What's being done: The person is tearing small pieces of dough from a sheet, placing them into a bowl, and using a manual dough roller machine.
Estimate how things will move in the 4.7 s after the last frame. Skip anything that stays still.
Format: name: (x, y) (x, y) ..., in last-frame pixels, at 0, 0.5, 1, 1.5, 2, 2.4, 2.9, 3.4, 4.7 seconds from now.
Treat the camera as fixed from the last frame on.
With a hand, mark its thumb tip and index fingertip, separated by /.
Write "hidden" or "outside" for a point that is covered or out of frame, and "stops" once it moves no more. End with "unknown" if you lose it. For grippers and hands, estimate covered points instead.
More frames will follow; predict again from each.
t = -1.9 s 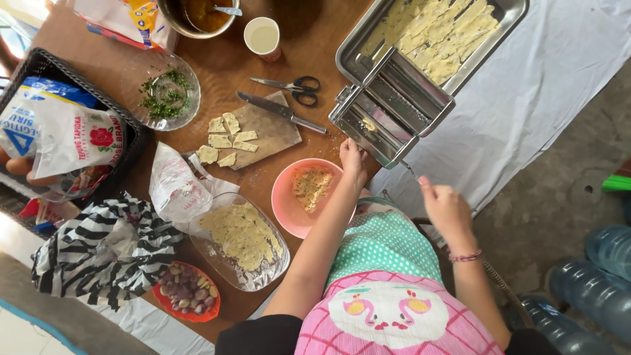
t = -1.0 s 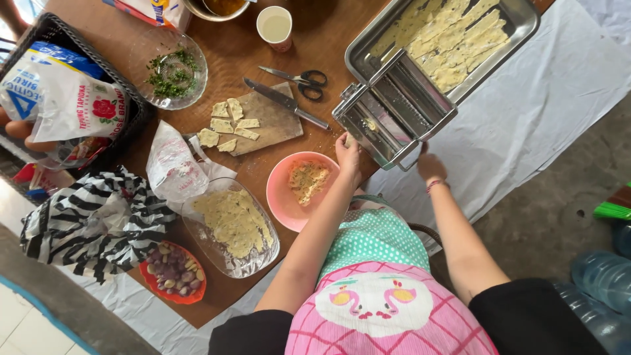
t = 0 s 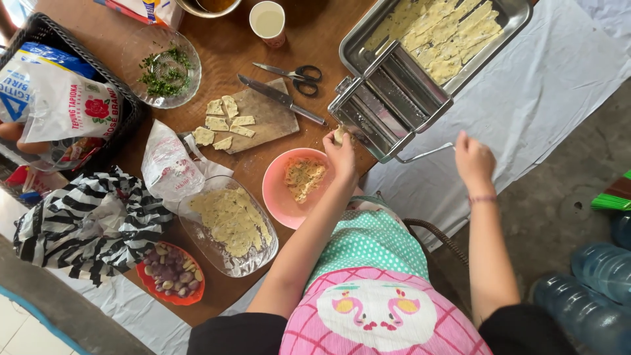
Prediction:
dough roller crank handle: (436, 151) (404, 163) stops
steel kitchen knife: (282, 99) (282, 99) (282, 99) (282, 99) (282, 99) (291, 96) (290, 72) (292, 91) (293, 108)
flattened dough sheet: (339, 135) (332, 149) (269, 172) (239, 139) (251, 119) (252, 118) (245, 92) (266, 109) (264, 107)
left hand: (346, 136)/(337, 133) (321, 144)/(325, 142) (257, 167)/(261, 159) (233, 148)/(232, 142) (262, 140)/(256, 141) (264, 137)/(255, 133) (250, 85)/(240, 75) (261, 128)/(255, 122) (272, 129)/(277, 106)
right hand: (462, 132)/(460, 150) (394, 173)/(405, 185) (284, 187)/(281, 169) (244, 133)/(237, 122) (253, 85)/(242, 80) (303, 119)/(308, 111) (298, 108)/(293, 106) (296, 114)/(299, 122) (300, 126)/(312, 127)

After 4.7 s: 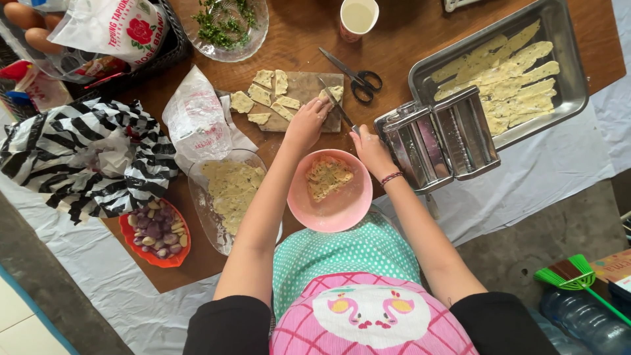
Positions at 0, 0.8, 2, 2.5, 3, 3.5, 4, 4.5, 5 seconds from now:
steel kitchen knife: (341, 110) (347, 131) (347, 145) (341, 139) (363, 163) (354, 139) (353, 138) (353, 144) (353, 144)
wedge-shaped dough piece: hidden hidden hidden (311, 119) (310, 121) (312, 119) (307, 102) (304, 79) (298, 77)
left hand: (317, 124)/(331, 105) (313, 132)/(319, 115) (304, 139)/(310, 129) (304, 136)/(312, 128) (309, 122)/(299, 114) (310, 121)/(306, 117) (306, 103)/(301, 102) (297, 67)/(298, 69) (320, 114)/(314, 101)
right hand: (350, 134)/(360, 139) (352, 145)/(363, 148) (348, 159)/(358, 164) (346, 153)/(357, 157) (367, 180)/(373, 185) (357, 155)/(360, 156) (359, 157)/(360, 159) (359, 158)/(360, 161) (359, 157)/(362, 156)

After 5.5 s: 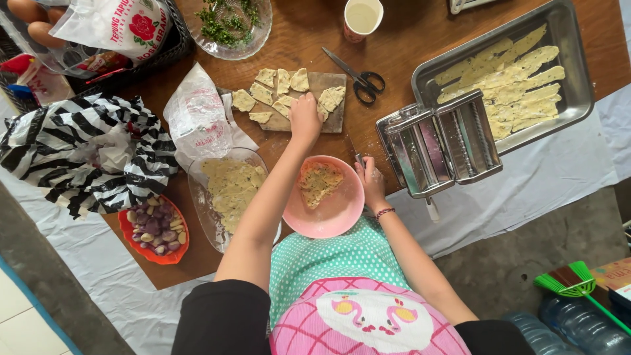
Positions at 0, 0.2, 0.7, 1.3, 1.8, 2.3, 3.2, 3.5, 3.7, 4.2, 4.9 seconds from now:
steel kitchen knife: (354, 149) (354, 150) (351, 145) (338, 133) (338, 133) (346, 144) stops
small rectangular dough piece: (322, 113) (323, 114) (321, 115) (318, 116) (317, 117) (294, 114) (284, 129) (279, 128) stops
left hand: (321, 115)/(313, 105) (321, 115)/(314, 109) (319, 108)/(317, 105) (319, 113)/(311, 104) (317, 116)/(310, 106) (299, 116)/(294, 106) (284, 124)/(274, 110) (320, 111)/(313, 95) (330, 111)/(322, 97) (331, 101)/(325, 99) (316, 85)/(319, 82)
right hand: (356, 163)/(360, 161) (356, 164)/(360, 163) (358, 159)/(358, 158) (353, 152)/(356, 152) (351, 151)/(356, 150) (358, 160)/(359, 161) (352, 166)/(358, 159) (352, 170)/(359, 162) (354, 169)/(359, 162) (357, 171)/(358, 167) (365, 171)/(364, 165)

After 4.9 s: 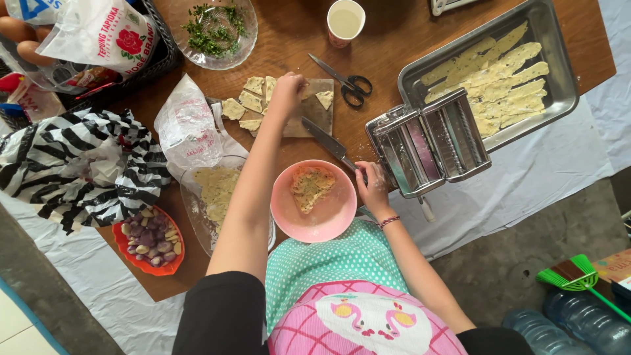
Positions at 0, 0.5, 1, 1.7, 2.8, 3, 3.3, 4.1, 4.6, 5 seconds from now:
flattened dough sheet: (324, 99) (324, 99) (328, 99) hidden (325, 123) (322, 113) (318, 106) (307, 88) stops
left hand: (305, 87)/(308, 84) (324, 104)/(327, 86) (322, 102)/(325, 93) (330, 107)/(329, 98) (335, 128)/(331, 121) (331, 111)/(327, 107) (326, 90)/(327, 85) (298, 126)/(301, 122) (278, 200)/(283, 197) (287, 214)/(290, 192)
right hand: (356, 170)/(355, 164) (356, 172)/(358, 162) (354, 173)/(357, 162) (350, 173)/(358, 160) (332, 125)/(333, 122) (337, 131)/(337, 127) (347, 145)/(346, 143) (329, 186)/(329, 184) (292, 203)/(291, 205) (298, 207)/(293, 203)

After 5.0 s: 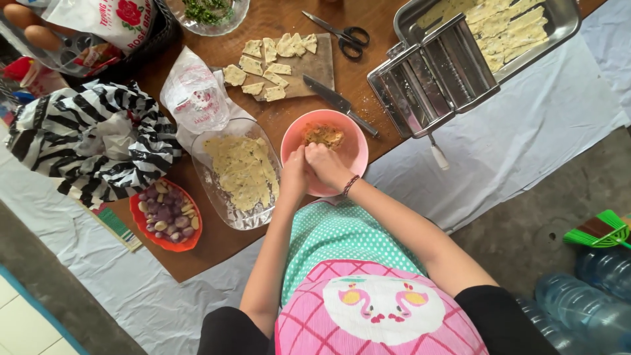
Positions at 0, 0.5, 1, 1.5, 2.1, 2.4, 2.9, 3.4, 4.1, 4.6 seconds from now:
small dough lump: (310, 147) (315, 144) (319, 150) (325, 154) (366, 138) (379, 143) (377, 153) (360, 140) (354, 135) (367, 131)
left hand: (304, 169)/(305, 146) (309, 152)/(310, 150) (308, 153)/(311, 151) (308, 153)/(311, 148) (374, 150)/(365, 137) (371, 152)/(373, 155) (323, 142)/(323, 139) (341, 134)/(350, 134) (357, 140)/(356, 141) (377, 137)/(351, 115)
right hand: (314, 161)/(309, 157) (320, 154)/(313, 151) (321, 156)/(321, 153) (326, 163)/(327, 161) (372, 138)/(368, 128) (369, 149)/(369, 141) (369, 154)/(367, 146) (358, 147)/(357, 140) (356, 142)/(355, 123) (363, 136)/(363, 136)

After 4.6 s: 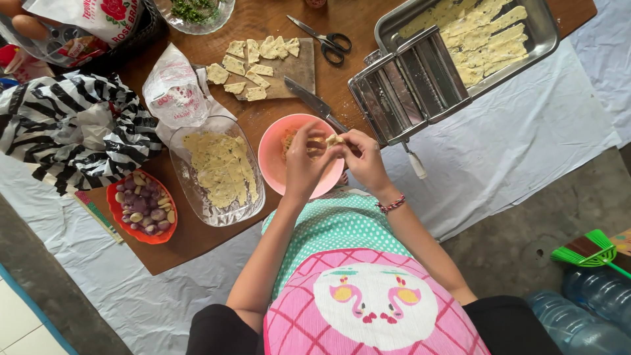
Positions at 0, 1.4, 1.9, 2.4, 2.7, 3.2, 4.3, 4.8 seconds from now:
dough roller crank handle: (414, 162) (414, 162) (414, 162) (414, 162) (413, 156) (386, 169) (424, 154) (384, 174)
small dough lump: (334, 140) (343, 145) (355, 150) (393, 108) hidden hidden (389, 103) (389, 103)
left hand: (343, 146)/(320, 123) (329, 137)/(336, 164) (353, 145)/(346, 167) (393, 100)/(392, 107) (385, 101)/(397, 95) (383, 96)/(399, 95) (372, 97)/(384, 104) (366, 94)/(378, 104)
right hand: (330, 144)/(331, 144) (330, 138)/(334, 160) (364, 129)/(359, 158) (430, 129)/(412, 145) (411, 161)/(426, 159) (370, 181)/(377, 187) (436, 155)/(440, 156) (369, 194)/(374, 197)

